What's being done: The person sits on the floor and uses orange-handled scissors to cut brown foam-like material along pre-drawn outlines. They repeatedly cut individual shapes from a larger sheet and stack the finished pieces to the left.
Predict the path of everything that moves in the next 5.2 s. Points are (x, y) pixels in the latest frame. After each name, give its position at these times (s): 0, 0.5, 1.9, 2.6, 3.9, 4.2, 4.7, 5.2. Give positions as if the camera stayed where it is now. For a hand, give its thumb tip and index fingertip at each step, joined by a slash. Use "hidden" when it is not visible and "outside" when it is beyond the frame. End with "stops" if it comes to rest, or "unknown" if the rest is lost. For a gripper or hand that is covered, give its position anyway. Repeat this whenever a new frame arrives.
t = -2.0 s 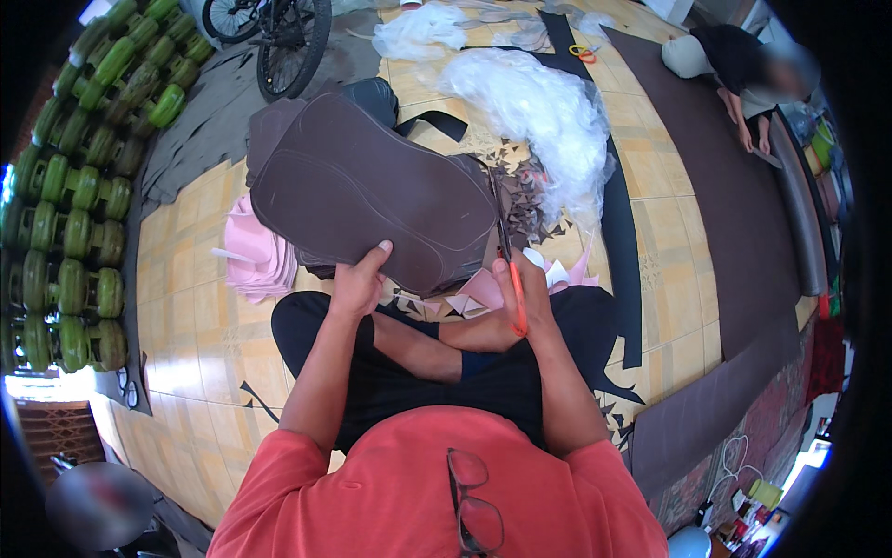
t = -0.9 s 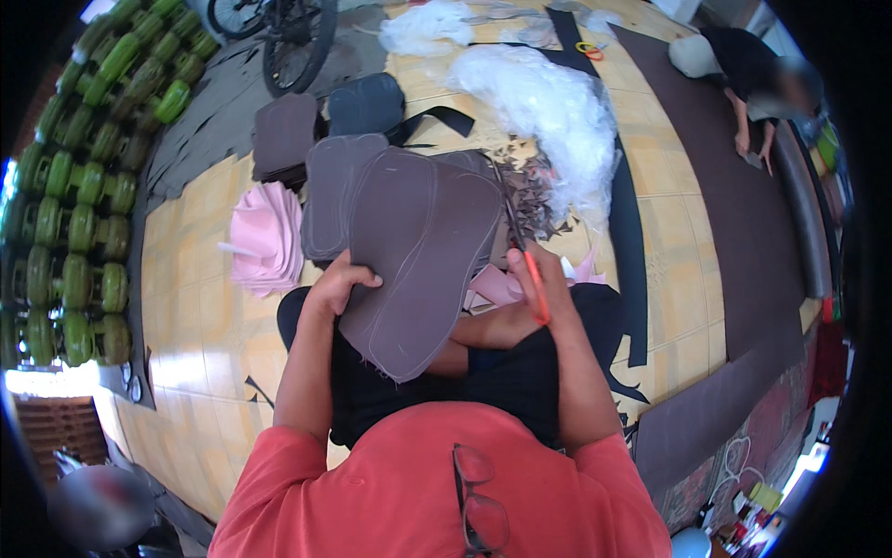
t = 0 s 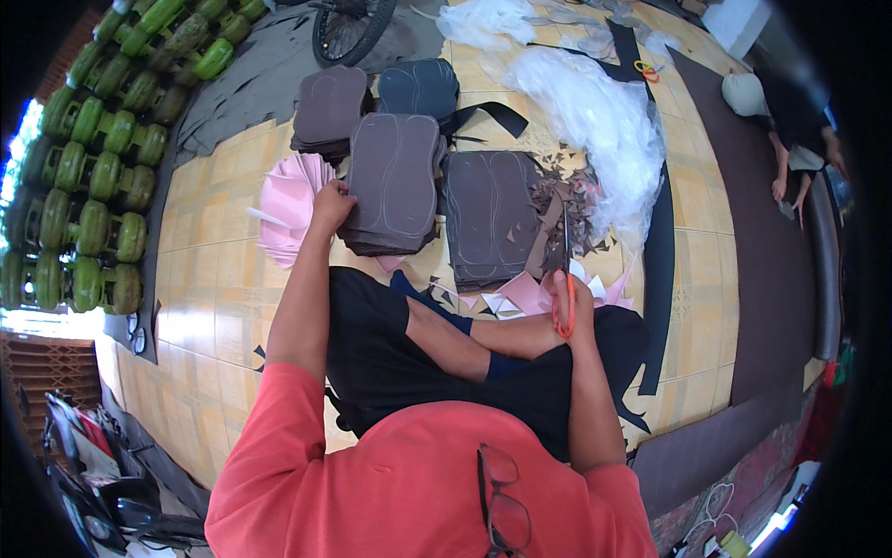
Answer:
orange-handled scissors: (566, 275) (567, 274) (547, 267) (553, 265) (592, 262) (552, 271) (558, 269) (561, 275)
brown outlined foam piece: (491, 212) (496, 210) (431, 192) (462, 242) (467, 236) (455, 191) (434, 179) (441, 203)
left hand: (352, 199)/(343, 187) (481, 250)/(455, 230) (438, 252)/(434, 225) (429, 266)/(429, 234) (432, 266)/(451, 257) (456, 247)/(447, 220) (431, 243)/(425, 212) (406, 245)/(409, 215)
right hand: (558, 273)/(554, 295) (556, 271)/(551, 289) (536, 261)/(539, 262) (539, 263)/(545, 268) (556, 268)/(554, 259) (525, 277)/(523, 278) (548, 263)/(550, 267) (546, 273)/(551, 284)

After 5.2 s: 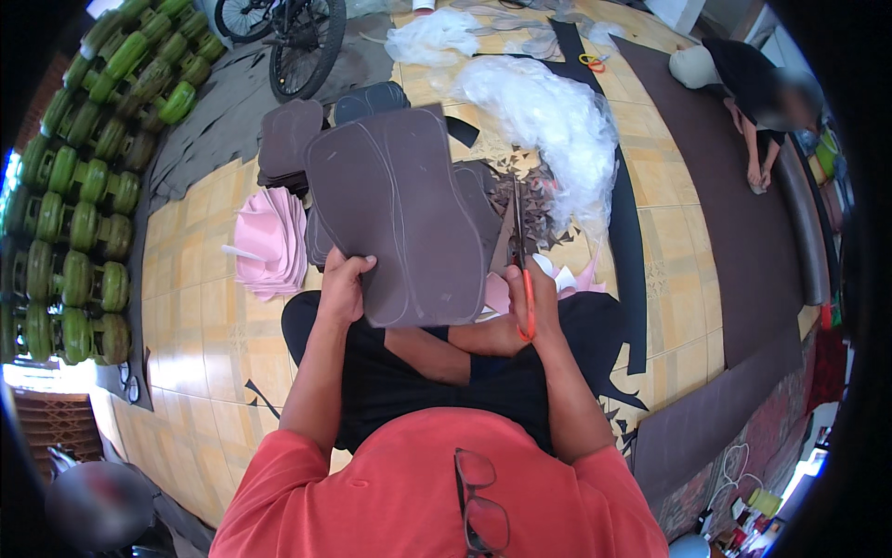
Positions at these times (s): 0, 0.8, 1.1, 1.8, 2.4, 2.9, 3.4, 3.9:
brown outlined foam piece: (399, 216) (422, 273) (394, 261) (356, 198) stops
brown outlined foam piece: hidden hidden (457, 218) (457, 218) (465, 214) (493, 199) (437, 215) (379, 227)
left hand: (371, 261)/(371, 232) (373, 291)/(386, 260) (348, 273)/(362, 243) (313, 231)/(306, 219) (459, 266)/(430, 245) (441, 217)/(432, 211) (418, 246)/(411, 221) (395, 249)/(391, 223)
right hand: (508, 268)/(516, 278) (508, 256)/(511, 269) (519, 268)/(517, 290) (521, 268)/(515, 292) (523, 263)/(514, 289) (525, 259)/(513, 283) (505, 266)/(511, 273) (503, 269)/(507, 282)

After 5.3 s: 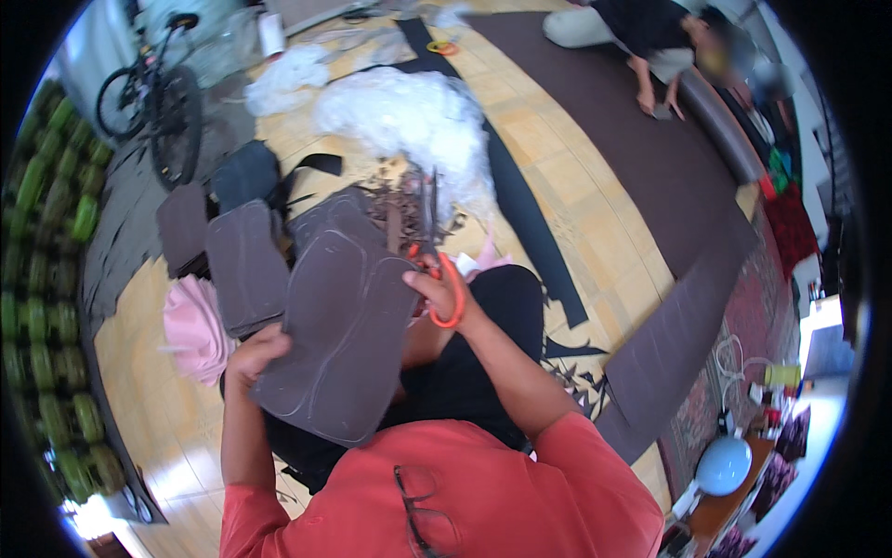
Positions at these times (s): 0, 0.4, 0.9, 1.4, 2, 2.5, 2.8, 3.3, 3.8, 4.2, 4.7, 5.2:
orange-handled scissors: (433, 257) (435, 252) (431, 257) (396, 261) (377, 270) (338, 266) (356, 266) (377, 290) (390, 278) (466, 287) (597, 367) (642, 419)
brown outlined foam piece: (339, 335) (315, 243) (292, 232) (266, 261) (276, 294) (295, 326) (271, 327) (251, 267) (254, 265) (246, 261) stops
long brown outlined foam sheet: (676, 335) (676, 335) (676, 335) (676, 335) (676, 335) (676, 335) (676, 335) (676, 335) (676, 335) (676, 335) (676, 335) (677, 361)
left hand: (291, 348)/(305, 321) (348, 314)/(338, 290) (313, 265)/(295, 248) (283, 300)/(275, 293) (259, 326)/(258, 302) (266, 349)/(270, 320) (236, 333)/(242, 313) (230, 287)/(214, 281) (237, 291)/(215, 285) (270, 269)/(255, 247) (521, 312)/(531, 292) (590, 373)/(604, 356)
right hand: (409, 271)/(404, 264) (407, 267)/(412, 260) (407, 258)/(414, 263) (379, 263)/(389, 262) (360, 279)/(380, 283) (320, 272)/(345, 273) (342, 274)/(371, 286) (366, 295)/(391, 302) (379, 287)/(403, 294) (449, 293)/(472, 302) (583, 358)/(585, 366) (638, 411)/(642, 417)

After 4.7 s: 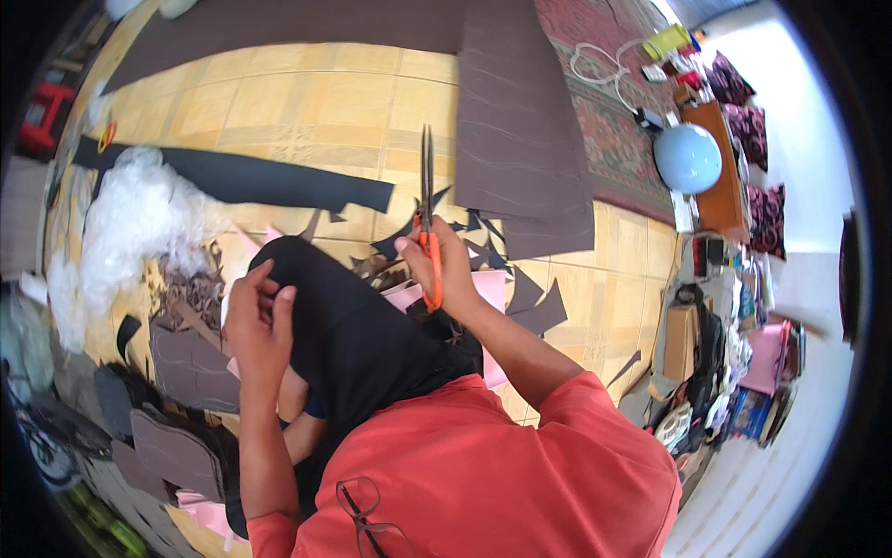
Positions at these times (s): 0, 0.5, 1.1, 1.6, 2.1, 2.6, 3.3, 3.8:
orange-handled scissors: (428, 232) (556, 202) (575, 194) (555, 200) (555, 195) (491, 215) (338, 317) (406, 186)
long brown outlined foam sheet: (519, 133) (530, 121) (502, 121) (504, 121) (509, 99) (411, 135) (229, 255) (126, 332)
layered long brown foam sheets: (537, 240) (555, 239) (512, 249) (509, 246) (516, 245) (341, 248) (264, 398) (171, 409)
left hand: (284, 292)/(270, 268) (425, 247)/(422, 216) (452, 211)/(425, 175) (440, 188)/(429, 189) (459, 198)/(450, 188) (232, 226)/(302, 193) (234, 338)/(178, 300) (125, 377)/(95, 349)
right hand: (402, 243)/(415, 244) (544, 200)/(556, 200) (557, 190)/(575, 201) (540, 199)/(556, 210) (539, 199)/(549, 203) (456, 212)/(440, 200) (297, 330)/(291, 310) (383, 168)/(379, 183)

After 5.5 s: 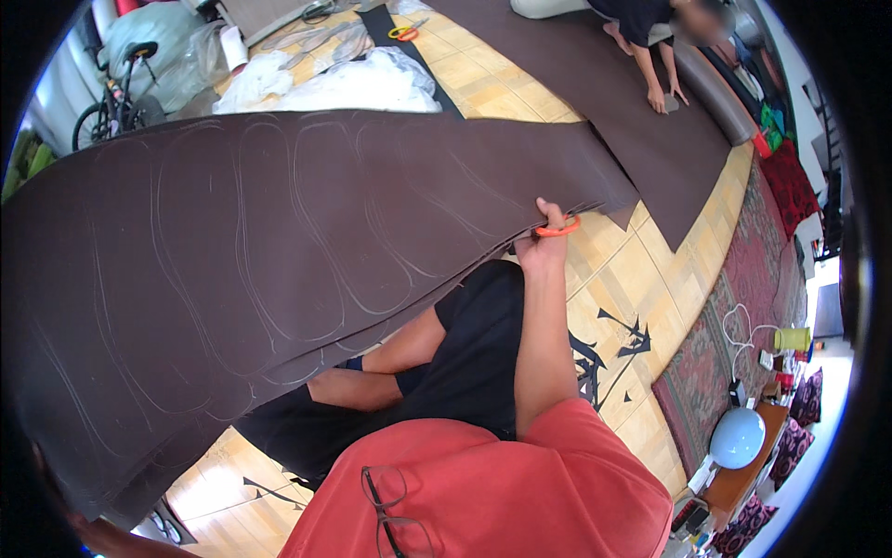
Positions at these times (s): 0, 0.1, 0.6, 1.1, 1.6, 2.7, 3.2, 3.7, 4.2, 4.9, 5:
orange-handled scissors: (560, 226) (582, 190) (727, 44) (643, 149) (516, 224) (364, 360) (353, 356) (356, 358) (361, 371) (357, 356) (360, 352)
long brown outlined foam sheet: (321, 237) (276, 268) (419, 138) (431, 215) (400, 217) (367, 231) (359, 248) (353, 271) (364, 294) (370, 293) (369, 288)
layered long brown foam sheets: (300, 374) (286, 394) (387, 232) (379, 279) (283, 245) stops
right hand: (539, 200)/(540, 195) (543, 175)/(548, 172) (692, 13)/(705, 15) (621, 155)/(629, 157) (505, 227)/(499, 235) (356, 360)/(359, 384) (347, 357)/(354, 384) (348, 359)/(354, 383) (348, 374)/(350, 391) (347, 355)/(356, 382) (351, 352)/(361, 381)

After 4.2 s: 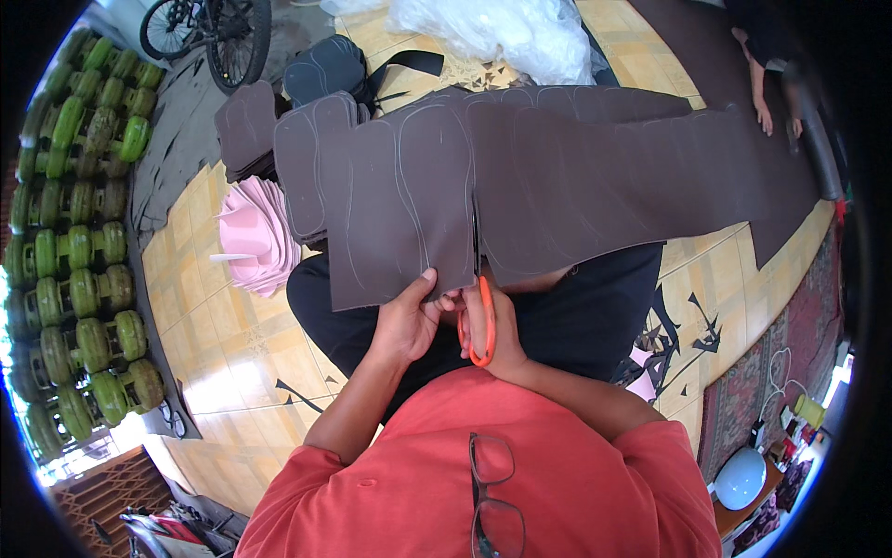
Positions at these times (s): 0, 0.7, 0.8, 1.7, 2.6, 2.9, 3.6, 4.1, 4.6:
orange-handled scissors: (481, 282) (482, 263) (485, 260) (494, 218) (501, 209) (511, 227) (483, 254) (488, 256) (501, 258)
long brown outlined foam sheet: (544, 188) (564, 186) (568, 180) (598, 154) stops
brown rectangular outlined foam piece: hidden hidden hidden (392, 241) (342, 183) (294, 171) (299, 168) (341, 184) (375, 195)
left hand: (430, 270)/(439, 259) (425, 297)/(430, 285) (426, 297)/(428, 286) (407, 317)/(414, 301) (364, 248)/(342, 216) (310, 233)/(292, 203) (300, 227)/(285, 197) (329, 235)/(321, 203) (368, 249)/(363, 217)
right hand: (468, 282)/(458, 302) (474, 259)/(468, 293) (477, 256)/(474, 294) (484, 209)/(484, 246) (463, 240)/(468, 232) (501, 243)/(495, 246) (471, 273)/(484, 278) (474, 270)/(487, 283) (487, 267)/(489, 267)

